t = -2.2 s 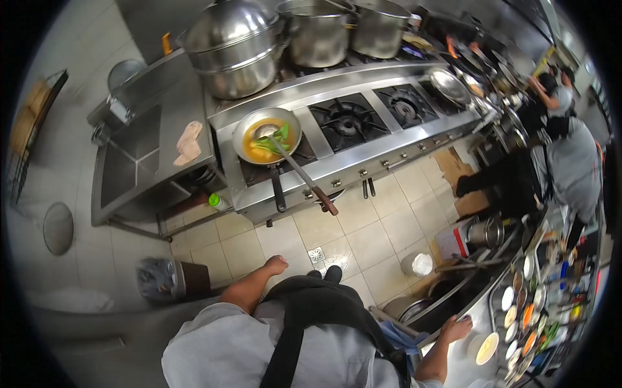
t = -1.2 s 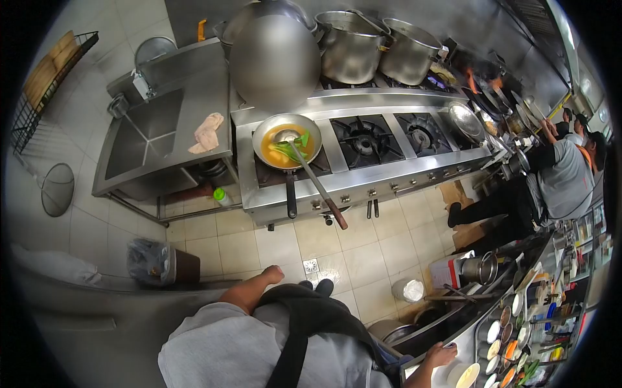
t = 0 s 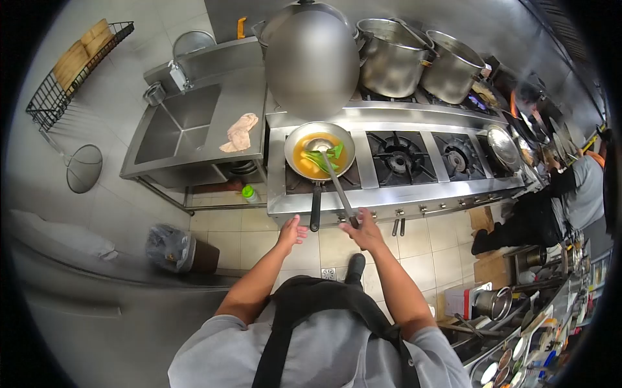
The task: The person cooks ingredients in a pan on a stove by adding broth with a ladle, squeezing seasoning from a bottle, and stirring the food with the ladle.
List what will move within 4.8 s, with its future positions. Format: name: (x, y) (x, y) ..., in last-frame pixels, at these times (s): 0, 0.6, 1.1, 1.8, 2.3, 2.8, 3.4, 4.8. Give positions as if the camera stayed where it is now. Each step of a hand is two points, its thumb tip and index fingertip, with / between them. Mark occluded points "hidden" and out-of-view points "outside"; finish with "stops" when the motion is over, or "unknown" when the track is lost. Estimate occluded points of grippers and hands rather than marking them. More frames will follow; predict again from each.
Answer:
long steel ladle with wooden grip: (334, 178) (364, 150) (413, 54) (400, 49) (404, 48) (403, 42) (409, 39) (387, 53)
left hand: (298, 217)/(301, 222) (299, 218)/(304, 222) (289, 294)/(287, 296) (301, 298)/(299, 300) (300, 296)/(297, 297) (301, 295)/(300, 298) (301, 298)/(297, 302) (276, 317)/(277, 318)
right hand: (347, 226)/(363, 212) (405, 185)/(398, 182) (441, 66)/(442, 70) (436, 61)/(439, 65) (437, 57)/(439, 62) (424, 50)/(426, 56) (437, 19)/(431, 26) (448, 40)/(423, 49)

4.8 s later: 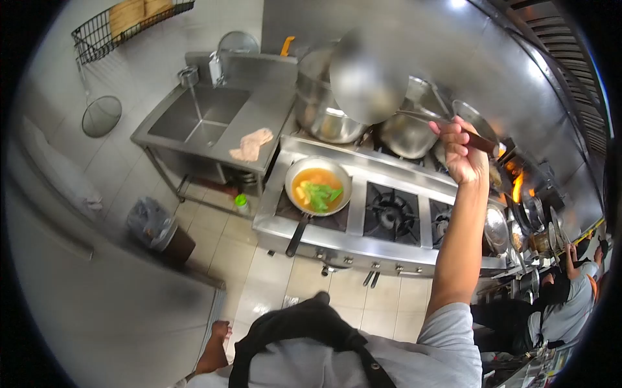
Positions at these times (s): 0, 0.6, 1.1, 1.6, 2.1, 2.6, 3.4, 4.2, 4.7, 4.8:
long steel ladle with wooden grip: (408, 113) (329, 207) (351, 205) (354, 209) (353, 206) (349, 207) (350, 200) (349, 198) (338, 203) (341, 199)
left hand: (228, 322)/(229, 324) (220, 334)/(220, 335) (265, 272)/(260, 269) (302, 245)/(294, 242) (292, 244)/(286, 240) (290, 235)/(281, 230) (315, 207)/(314, 186) (277, 191)/(327, 187) (203, 213)/(259, 215) (235, 208)/(276, 202)
right hand: (460, 117)/(435, 121) (341, 228)/(338, 232) (360, 253)/(362, 244) (364, 239)/(359, 239) (365, 240)/(359, 237) (350, 249)/(350, 247) (358, 260)/(358, 246) (358, 262)/(356, 251) (341, 265)/(345, 265) (341, 262)/(345, 263)

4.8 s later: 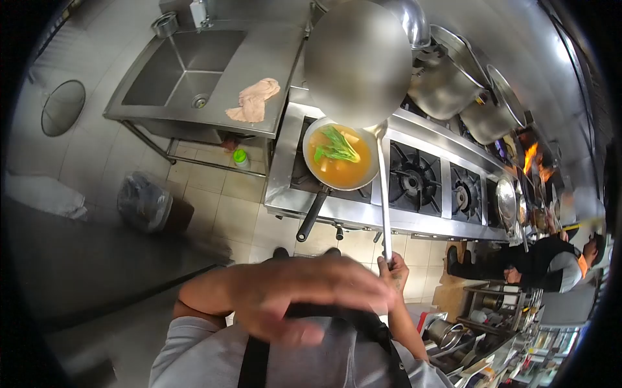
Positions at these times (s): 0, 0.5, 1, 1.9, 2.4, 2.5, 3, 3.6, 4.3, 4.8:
long steel ladle with wooden grip: (383, 184) (369, 198) (413, 167) (456, 50) (456, 56) stops
left hand: (323, 338)/(382, 307) (325, 260)/(329, 243) (319, 245)/(321, 227) (304, 263)/(292, 256) (321, 236)/(311, 224) (323, 237)/(315, 224) (336, 282)/(336, 268) (286, 270)/(282, 265) (313, 321)/(303, 321) (305, 324)/(299, 319)
right hand: (380, 258)/(383, 256) (364, 265)/(368, 273) (398, 245)/(401, 254) (473, 68)/(471, 66) (460, 174)/(463, 172) (441, 208)/(443, 210) (351, 349)/(354, 347) (376, 368)/(381, 367) outside outside

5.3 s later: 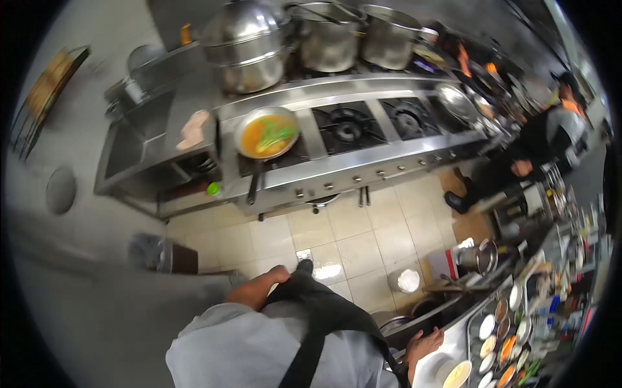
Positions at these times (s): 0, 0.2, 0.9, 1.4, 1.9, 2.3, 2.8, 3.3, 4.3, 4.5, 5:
squeeze bottle of dark seasoning: hidden hidden (542, 280) (539, 276) (563, 252) (462, 163) (302, 114) (300, 116) (480, 171) (538, 233) (536, 289)
left hand: (287, 279)/(282, 279) (283, 265)/(281, 265) (313, 231)/(313, 232) (357, 222)/(355, 223) (347, 226)/(346, 228) (308, 235)/(306, 237) (254, 281)/(257, 281) (266, 285)/(269, 285) (284, 225)/(281, 226) (307, 221)/(302, 223) (362, 224)/(360, 227)
right hand: (422, 334)/(437, 328) (426, 332)/(441, 327) (526, 280)/(530, 292) (536, 273)/(539, 286) (564, 247)/(573, 258) (458, 164)/(474, 149) (309, 126)/(305, 110) (293, 126)/(289, 115) (472, 171)/(489, 168) (533, 226)/(545, 235) (540, 282)/(542, 293)

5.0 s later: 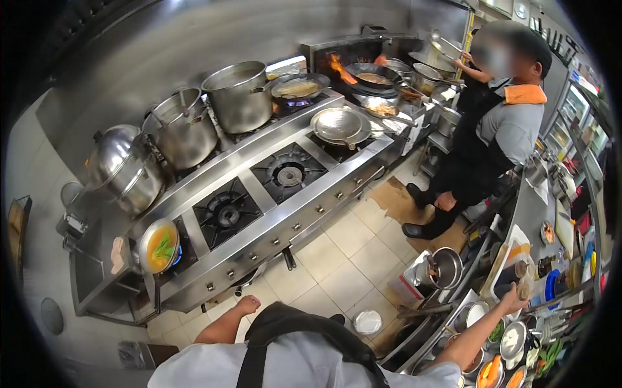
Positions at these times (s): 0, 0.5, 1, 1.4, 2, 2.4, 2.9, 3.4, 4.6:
left hand: (259, 304)/(259, 307) (263, 312)/(263, 315) (263, 303)/(263, 305) (239, 297)/(241, 299) (244, 302)/(240, 306) (267, 282)/(263, 287) (271, 288)/(268, 294) (255, 278)/(257, 283) (262, 285)/(262, 289)
right hand: (516, 280)/(526, 290) (508, 278)/(522, 287) (418, 270)/(424, 268) (309, 212)/(321, 207) (306, 117)/(308, 121) (328, 83)/(326, 92) (320, 72)/(315, 76) (321, 83)/(315, 85) (306, 91)/(302, 92)

